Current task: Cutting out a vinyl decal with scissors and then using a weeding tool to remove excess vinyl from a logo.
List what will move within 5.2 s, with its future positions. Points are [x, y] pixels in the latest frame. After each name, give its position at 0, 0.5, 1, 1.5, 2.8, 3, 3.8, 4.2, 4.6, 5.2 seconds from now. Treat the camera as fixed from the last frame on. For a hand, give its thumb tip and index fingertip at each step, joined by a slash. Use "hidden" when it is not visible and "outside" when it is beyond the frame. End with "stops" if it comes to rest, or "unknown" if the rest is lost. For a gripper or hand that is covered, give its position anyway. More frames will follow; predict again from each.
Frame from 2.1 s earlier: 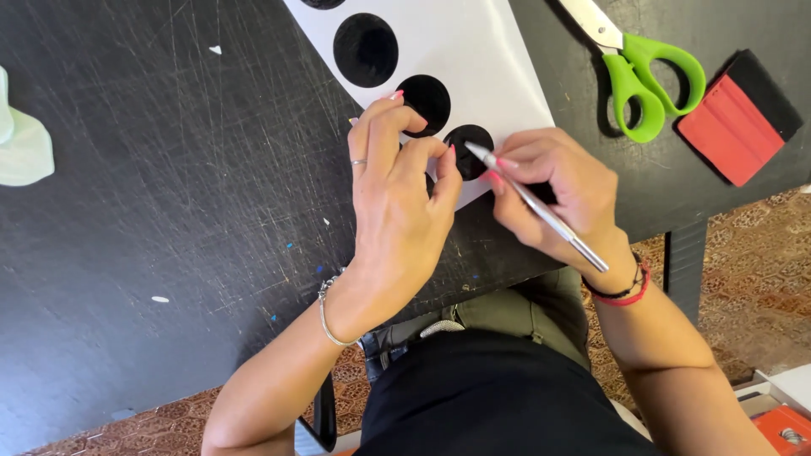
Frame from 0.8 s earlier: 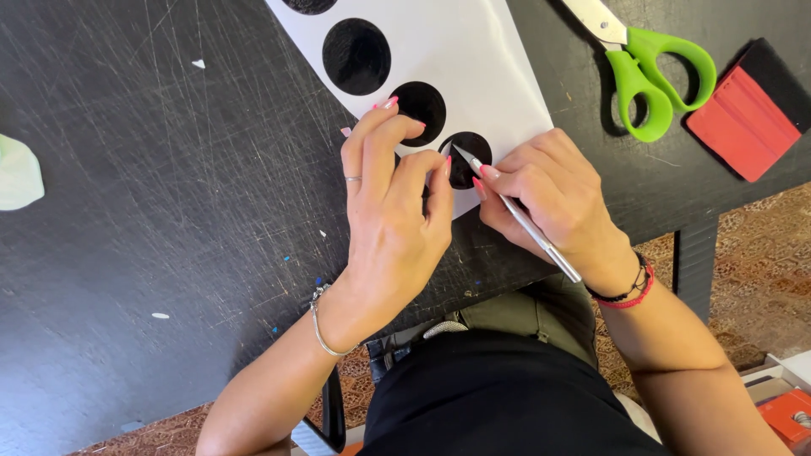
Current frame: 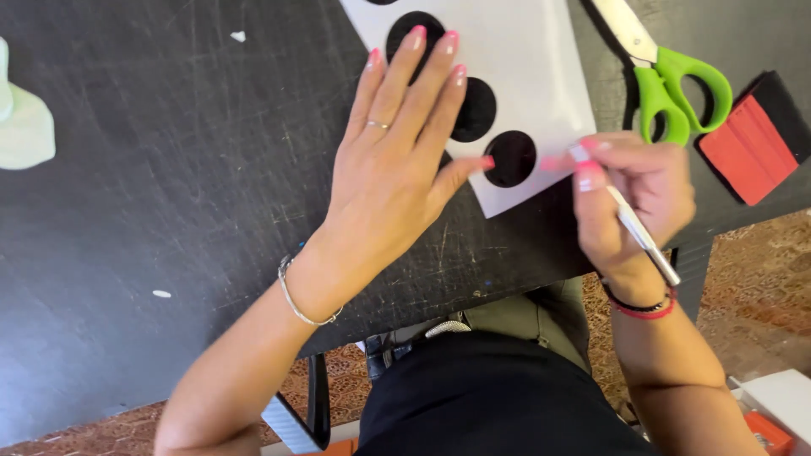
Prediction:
silver craft knife: [630, 219] [524, 245] [529, 256] [583, 9] [542, 38] [544, 39] [539, 50] [540, 53] [624, 13] [519, 170]
white backing sheet with black vinyl circles: [488, 70] [497, 88] [481, 78] [465, 64] [417, 14] [423, 13] [441, 23] [427, 20] [459, 56] [475, 52]
left hand: [488, 153]/[461, 72] [450, 114]/[457, 72] [428, 118]/[451, 73] [457, 124]/[440, 65] [431, 104]/[423, 55] [443, 106]/[427, 51] [460, 126]/[421, 53] [428, 106]/[431, 68] [451, 110]/[435, 89] [453, 113]/[440, 95]
right hand: [575, 168]/[554, 161] [489, 234]/[492, 185] [509, 251]/[485, 188] [545, 29]/[531, 47] [505, 45]/[522, 69] [507, 45]/[522, 70] [496, 57]/[516, 72] [492, 61]/[507, 75] [600, 11]/[606, 7] [489, 134]/[490, 149]

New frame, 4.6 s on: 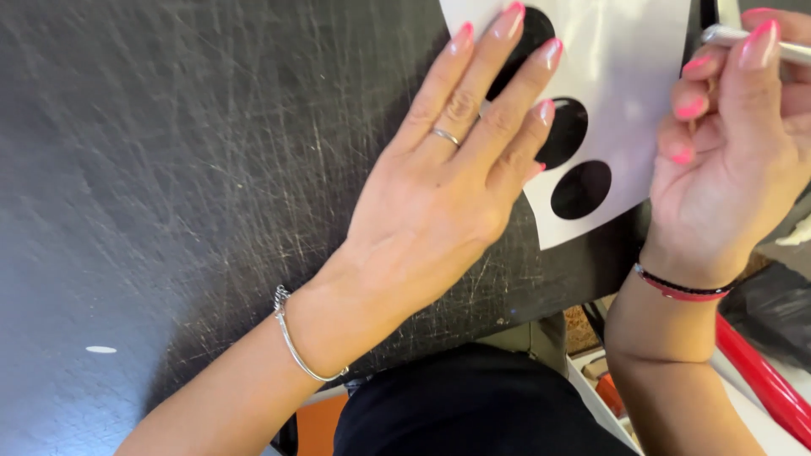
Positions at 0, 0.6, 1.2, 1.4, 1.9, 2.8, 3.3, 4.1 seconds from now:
silver craft knife: [779, 49] [607, 211] [604, 219] [611, 216] [626, 220] [662, 218] [663, 218] [742, 147]
white backing sheet with black vinyl circles: [585, 70] [595, 64] [607, 42] [618, 33] outside outside outside outside
left hand: [551, 134]/[542, 106] [553, 138]/[554, 118] [581, 102]/[562, 127] [582, 101]/[577, 127] [625, 116]/[603, 133] [613, 117]/[616, 105] [584, 145]/[645, 80] [624, 114]/[611, 128]
right hand: [759, 43]/[744, 32] [584, 166]/[567, 177] [584, 162]/[598, 169] [590, 163]/[610, 174] [608, 165]/[623, 173] [630, 169]/[631, 170] [633, 168]/[632, 171] [671, 117]/[680, 109]

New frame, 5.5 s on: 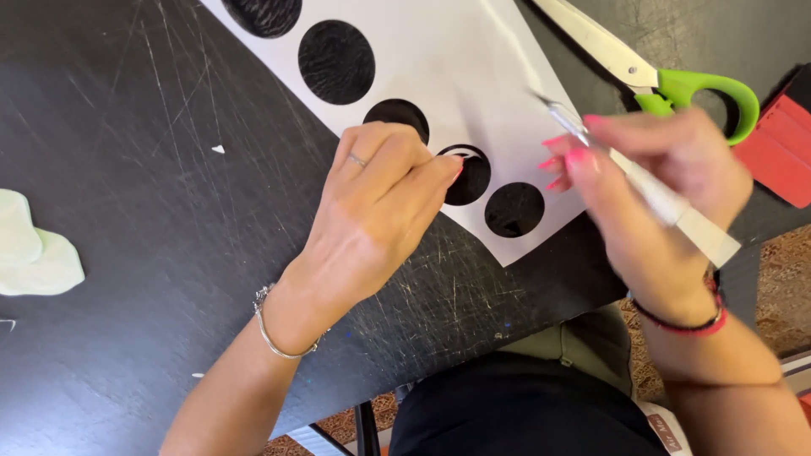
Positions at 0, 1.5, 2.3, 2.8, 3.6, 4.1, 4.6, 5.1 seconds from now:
silver craft knife: [634, 175] [577, 253] [525, 250] [530, 251] [587, 248] [565, 244] [578, 250] [594, 246]
white backing sheet with black vinyl circles: [399, 63] [410, 73] [412, 73] [415, 68] [335, 73] [355, 66] [360, 69] [357, 57]
left hand: [435, 151]/[446, 176] [444, 164]/[453, 181] [447, 164]/[457, 170] [444, 167]/[448, 189] [462, 169]/[478, 174] [461, 170]/[479, 156] [474, 167]/[495, 160] [465, 166]/[496, 168]
right hand: [574, 153]/[588, 144] [541, 224]/[551, 228] [501, 223]/[508, 224] [508, 227]/[514, 229] [563, 217]/[567, 220] [532, 219]/[538, 222] [549, 223]/[554, 231] [562, 213]/[570, 221]

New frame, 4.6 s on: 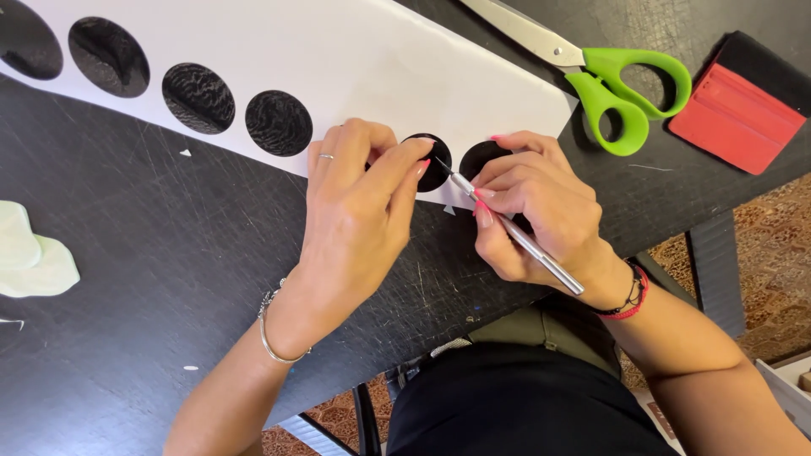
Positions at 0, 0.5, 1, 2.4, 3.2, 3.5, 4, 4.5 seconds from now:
silver craft knife: [509, 225] [524, 221] [554, 77] [544, 74] [493, 246] [485, 242] [481, 244] [535, 134]
white backing sheet with black vinyl circles: [291, 73] [290, 63] [277, 62] [275, 61] [275, 54] stops
left hand: [414, 156]/[428, 147] [410, 157]/[432, 155] [395, 154]/[426, 152] [408, 152]/[419, 157] [410, 152]/[419, 148] [411, 150]/[422, 149] [397, 157]/[418, 168] [370, 162]/[414, 169]
right hand: [480, 201]/[488, 210] [492, 192]/[502, 200] [511, 92]/[495, 106] [496, 90]/[486, 105] [472, 218]/[484, 220] [466, 213]/[476, 212] [465, 216]/[472, 212] [489, 132]/[492, 98]

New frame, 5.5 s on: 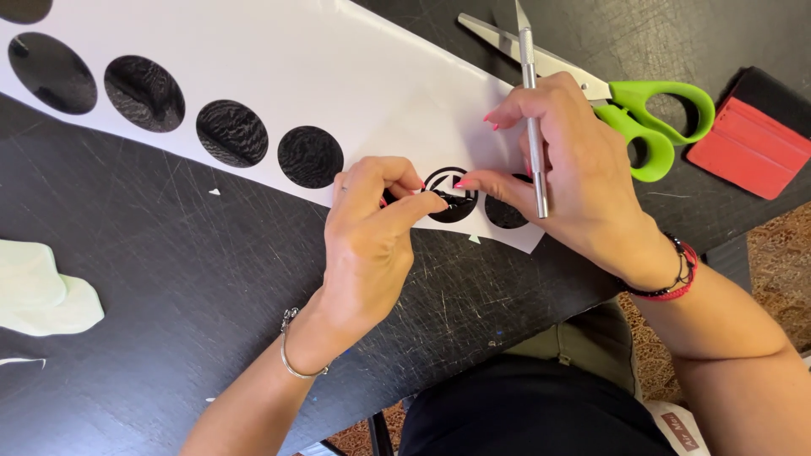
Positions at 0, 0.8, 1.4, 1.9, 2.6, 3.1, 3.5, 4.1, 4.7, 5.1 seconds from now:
silver craft knife: [532, 108] [532, 110] [591, 154] [490, 284] [481, 278] [583, 288] [554, 173] [510, 115] stops
white backing sheet with black vinyl circles: [317, 95] [314, 98] [313, 111] [320, 115] [320, 110] [323, 95] [319, 93] [313, 92] stops
left hand: [401, 190]/[448, 202] [418, 186]/[449, 183] [421, 184]/[448, 188] [425, 185]/[455, 190] [425, 188]/[453, 204] [408, 198]/[451, 207] [410, 191]/[453, 202] [419, 195]/[450, 203] [410, 193]/[448, 207] [392, 204]/[436, 222]
right hand: [461, 183]/[502, 115] [465, 207]/[499, 115] [548, 201]/[541, 123] [476, 261]/[472, 259] [469, 249]/[471, 262] [568, 273]/[553, 273] [511, 175]/[498, 160] [442, 186]/[495, 114] stops

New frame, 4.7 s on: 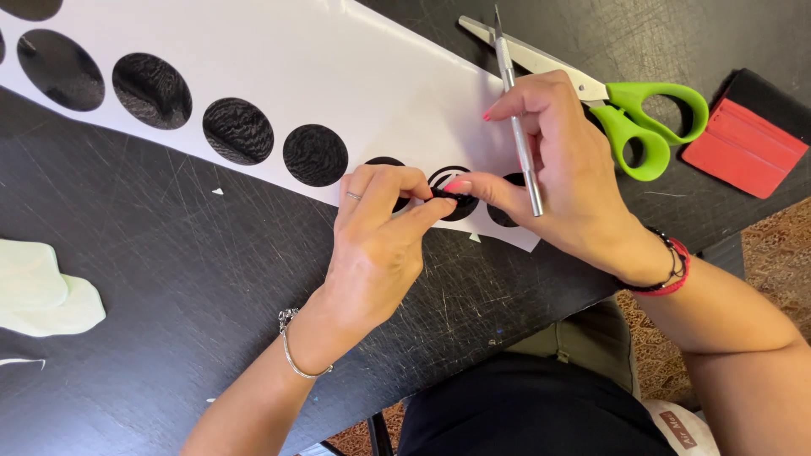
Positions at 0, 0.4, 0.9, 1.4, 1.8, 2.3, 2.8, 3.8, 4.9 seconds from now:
silver craft knife: [517, 114] [514, 116] [510, 119] [504, 122] [540, 114] [541, 112] [510, 124] [506, 128] [503, 130]
white backing sheet with black vinyl circles: [317, 94] [315, 95] [320, 95] [316, 101] [322, 105] stops
black excess vinyl scrap: [445, 195] [449, 203] [453, 211] [445, 233] [445, 234] [443, 234] [440, 237] [435, 210] hidden
left hand: [413, 192]/[450, 205] [395, 202]/[439, 219] [391, 215]/[435, 225] [401, 237]/[428, 247] [403, 238]/[431, 243] [402, 238]/[430, 243] [402, 238]/[425, 248] [422, 212]/[419, 224] [436, 215]/[448, 214]
right hand: [451, 186]/[501, 110] [447, 185]/[498, 114] [447, 191]/[496, 114] [449, 189]/[492, 118] [490, 137]/[525, 109] [496, 131]/[525, 111] [446, 196]/[495, 116] [446, 192]/[487, 125] [461, 204]/[484, 133]

